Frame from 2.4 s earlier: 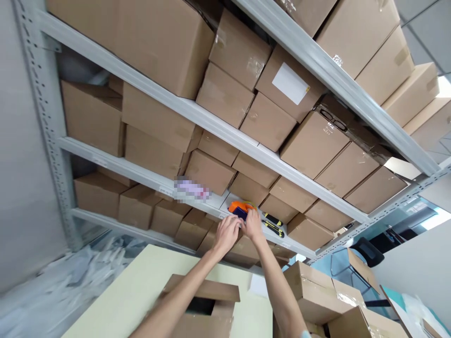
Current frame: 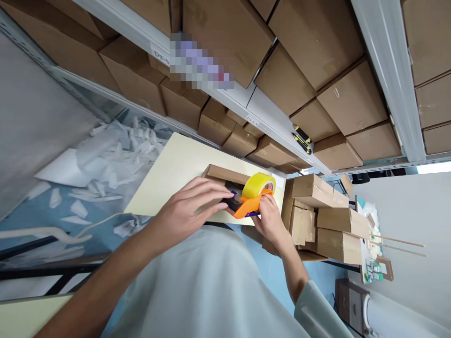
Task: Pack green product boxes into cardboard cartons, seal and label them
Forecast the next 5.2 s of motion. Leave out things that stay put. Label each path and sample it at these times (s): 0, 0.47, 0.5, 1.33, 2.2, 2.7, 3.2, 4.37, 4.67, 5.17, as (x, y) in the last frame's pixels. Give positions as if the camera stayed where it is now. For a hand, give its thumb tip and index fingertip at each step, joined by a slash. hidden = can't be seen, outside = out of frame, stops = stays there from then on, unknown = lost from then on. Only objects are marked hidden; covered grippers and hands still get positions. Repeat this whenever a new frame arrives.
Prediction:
orange and blue tape dispenser: (252, 198) (247, 203) (247, 203) (222, 214) (238, 180) (230, 187) (226, 188) (229, 190) (256, 193) (285, 199)
brown cardboard carton: (227, 183) (227, 183) (227, 183) (227, 183) (227, 183) (227, 183) (227, 183) (233, 193) stops
left hand: (225, 203)/(235, 198) (219, 213)/(230, 209) (218, 213)/(229, 210) unknown
right hand: (251, 210)/(246, 205) (249, 215)/(244, 212) (249, 215)/(243, 213) (218, 226)/(230, 219) (236, 187)/(249, 187) (226, 194)/(239, 194) (222, 195)/(237, 195) (219, 199)/(234, 200) (249, 202)/(258, 202) (284, 205)/(286, 206)

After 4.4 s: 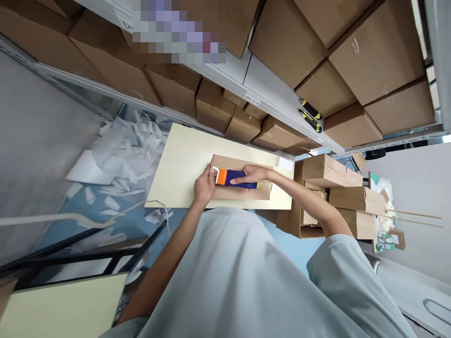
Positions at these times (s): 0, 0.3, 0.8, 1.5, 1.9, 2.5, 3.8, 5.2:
orange and blue tape dispenser: (236, 178) (263, 179) (294, 182) (287, 184) (277, 184) (290, 175) (275, 91) (277, 91)
brown cardboard carton: (241, 179) (243, 178) (242, 178) (233, 178) (230, 178) (252, 178) (244, 180) (240, 180)
left hand: (214, 168)/(214, 166) (214, 168)/(213, 165) (211, 170)/(213, 174) (207, 171)/(207, 175) (208, 170)/(201, 169) (285, 181)/(292, 176) (252, 133)/(257, 126) (225, 171)/(203, 158)
right hand: (227, 188)/(243, 188) (258, 189)/(267, 188) (295, 189)/(296, 189) (283, 189)/(291, 191) (275, 188)/(276, 187) (289, 179)/(292, 179) (280, 106)/(286, 90) (269, 174)/(269, 170)

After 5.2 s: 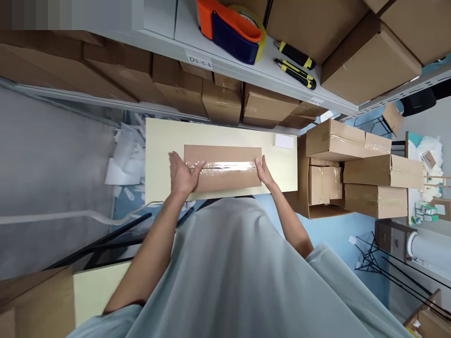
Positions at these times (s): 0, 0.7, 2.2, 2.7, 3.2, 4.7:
brown cardboard carton: (223, 168) (223, 168) (223, 170) (226, 156) stops
left hand: (203, 161)/(177, 150) (226, 182)/(225, 165) (194, 150)/(189, 145) (193, 149)/(191, 137) (203, 168)/(194, 158) (268, 160)/(274, 149)
right hand: (256, 158)/(262, 151) (230, 179)/(226, 165) (262, 151)/(252, 155) (265, 156)/(263, 148) (255, 172)/(260, 160) (283, 147)/(284, 145)

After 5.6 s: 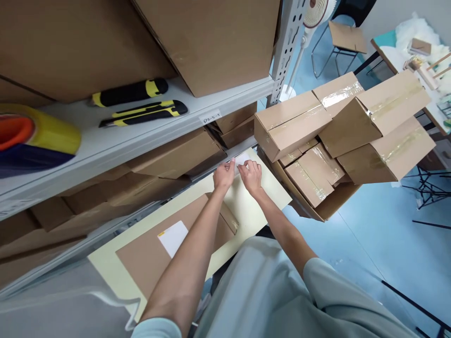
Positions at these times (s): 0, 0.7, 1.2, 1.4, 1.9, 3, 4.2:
white label with yellow corner mark: (240, 163) (221, 175) (217, 179) (210, 185) (209, 274) (202, 326) (195, 281)
left hand: (231, 162)/(232, 167) (213, 178)/(214, 182) (208, 178)/(209, 182) (196, 185)/(200, 193) (187, 284)/(189, 286) outside outside
right hand: (239, 168)/(237, 168) (232, 174)/(225, 166) (229, 171)/(226, 164) (228, 174)/(225, 166) (211, 227)/(202, 218) outside/(223, 301) (180, 310)/(215, 272)

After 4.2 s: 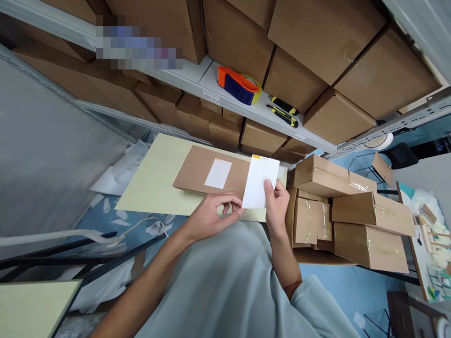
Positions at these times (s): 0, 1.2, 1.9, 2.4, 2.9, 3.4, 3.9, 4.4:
white label with yellow corner mark: (260, 182) (186, 205) (107, 170) (163, 157) (170, 144) (191, 174) (206, 181) (187, 186)
white label backing paper: hidden (182, 206) (78, 168) hidden hidden hidden hidden hidden
left hand: (244, 209)/(240, 214) (183, 206)/(186, 211) (24, 162)/(37, 168) (51, 116)/(32, 106) (151, 147)/(165, 161) (173, 172)/(172, 180) (191, 181)/(189, 189) (199, 192)/(200, 193)
right hand: (267, 179)/(263, 189) (184, 203)/(186, 205) (127, 172)/(145, 182) (161, 158)/(179, 171) (174, 176)/(165, 171) (211, 173)/(212, 176) (221, 178)/(225, 184) (184, 204)/(183, 210)

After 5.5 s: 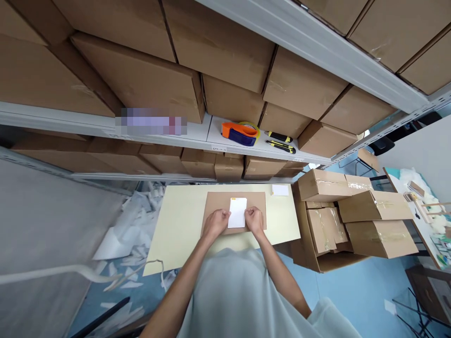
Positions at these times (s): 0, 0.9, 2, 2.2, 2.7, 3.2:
left hand: (228, 212)/(228, 220) (228, 212)/(226, 215) (230, 220)/(234, 206) (233, 219)/(238, 205) (231, 212)/(232, 199) (205, 226)/(205, 220)
right hand: (247, 211)/(245, 213) (246, 210)/(245, 211) (239, 217)/(241, 203) (237, 216)/(238, 203) (238, 213)/(239, 200) (258, 222)/(256, 214)

